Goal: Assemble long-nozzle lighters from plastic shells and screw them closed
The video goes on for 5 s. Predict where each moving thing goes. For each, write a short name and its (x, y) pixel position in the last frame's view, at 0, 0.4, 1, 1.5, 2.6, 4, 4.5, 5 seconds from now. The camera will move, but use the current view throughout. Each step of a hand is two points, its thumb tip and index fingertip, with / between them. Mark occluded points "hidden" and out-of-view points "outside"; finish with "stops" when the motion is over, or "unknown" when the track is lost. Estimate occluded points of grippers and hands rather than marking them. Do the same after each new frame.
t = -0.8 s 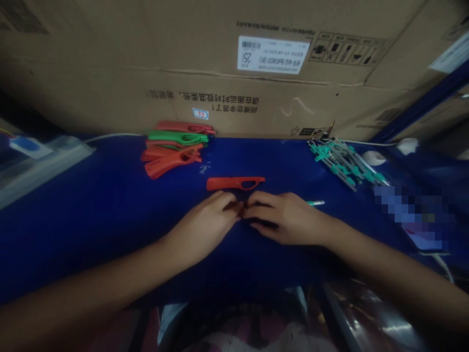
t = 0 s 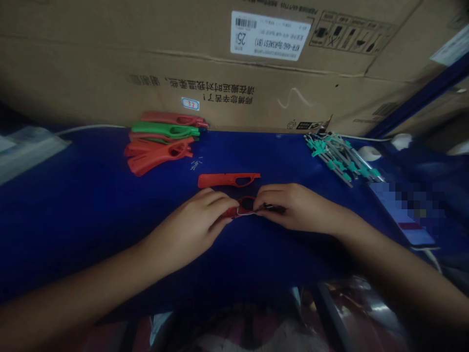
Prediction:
left hand: (231, 216)/(241, 212) (231, 217)/(245, 213) (231, 217)/(246, 213) (231, 217)/(244, 213) (241, 217)/(241, 219) (234, 215)/(238, 215) stops
right hand: (262, 213)/(256, 215) (260, 207)/(252, 212) (258, 206)/(252, 211) (256, 217)/(246, 213) (257, 212)/(252, 217) stops

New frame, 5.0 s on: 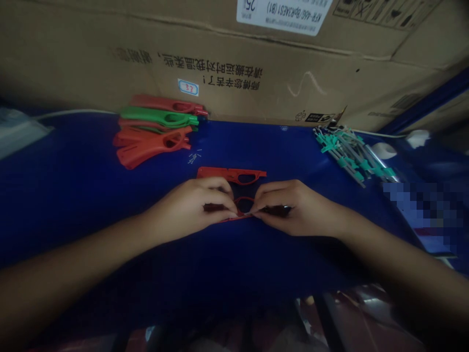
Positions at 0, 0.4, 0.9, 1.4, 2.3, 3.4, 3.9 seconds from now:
green plastic trigger: hidden hidden hidden hidden hidden (292, 165) (285, 175)
left hand: (235, 214)/(238, 216) (235, 216)/(238, 216) (237, 214)/(239, 213) (236, 212)/(238, 211) (233, 210)/(240, 199) (225, 210)/(239, 197) (228, 215)/(242, 204)
right hand: (261, 215)/(252, 220) (262, 217)/(252, 222) (264, 212)/(255, 216) (264, 210)/(256, 213) (331, 151)/(321, 144) (293, 171)/(291, 160) (292, 168)/(291, 176)

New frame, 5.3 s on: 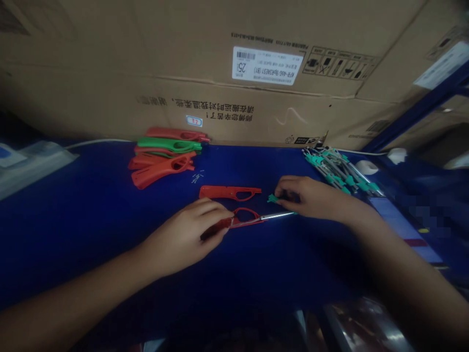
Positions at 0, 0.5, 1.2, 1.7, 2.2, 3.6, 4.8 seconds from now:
red lighter shell with metal nozzle: (245, 217) (245, 217) (241, 221) stops
green plastic trigger: (273, 199) (261, 202) (245, 217) (243, 219) stops
left hand: (226, 227)/(236, 221) (225, 225)/(236, 217) (227, 229)/(236, 221) (227, 230)/(236, 221) (228, 232)/(234, 221) (229, 231)/(240, 219) (229, 233)/(245, 216)
right hand: (279, 202)/(276, 200) (271, 203)/(266, 203) (253, 221)/(255, 221) (255, 219)/(255, 221) (254, 220)/(254, 223) (243, 231)/(240, 227) (250, 224)/(250, 228)

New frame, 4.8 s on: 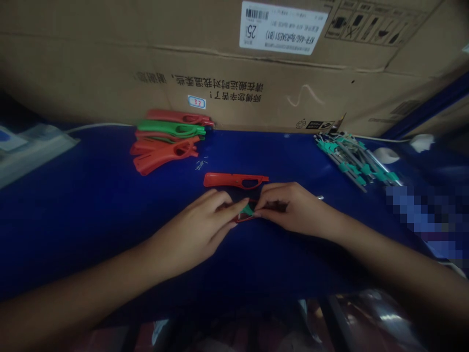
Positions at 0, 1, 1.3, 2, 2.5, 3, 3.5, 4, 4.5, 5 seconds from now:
red lighter shell with metal nozzle: (246, 213) (248, 212) (254, 207) (254, 207) (254, 207) (254, 207) (255, 208) (248, 211) stops
small clear gas tank with white valve: hidden hidden hidden hidden hidden hidden (292, 167) (249, 209) (234, 201) (235, 202)
left hand: (234, 222)/(251, 204) (232, 221)/(240, 215) (230, 217)/(242, 205) (230, 216)/(242, 210) (231, 215)/(242, 210) (232, 216)/(243, 210) (239, 221)/(246, 198) (242, 219)/(249, 205) (232, 210)/(234, 202) (234, 212)/(233, 205)
right hand: (256, 213)/(256, 217) (256, 213)/(257, 216) (304, 157)/(301, 160) unknown

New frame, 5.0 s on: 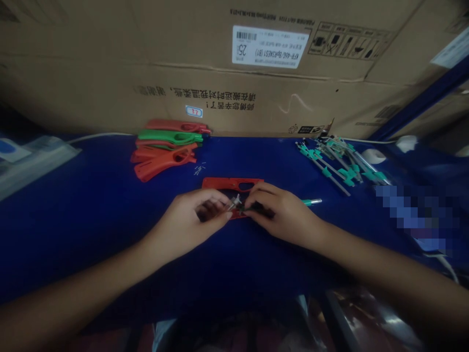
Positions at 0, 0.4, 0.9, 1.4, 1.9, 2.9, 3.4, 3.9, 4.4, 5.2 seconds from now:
right hand: (251, 212)/(246, 210) (250, 214)/(248, 211) (251, 213)/(250, 213) (250, 205)/(249, 205) (249, 204)/(250, 206) stops

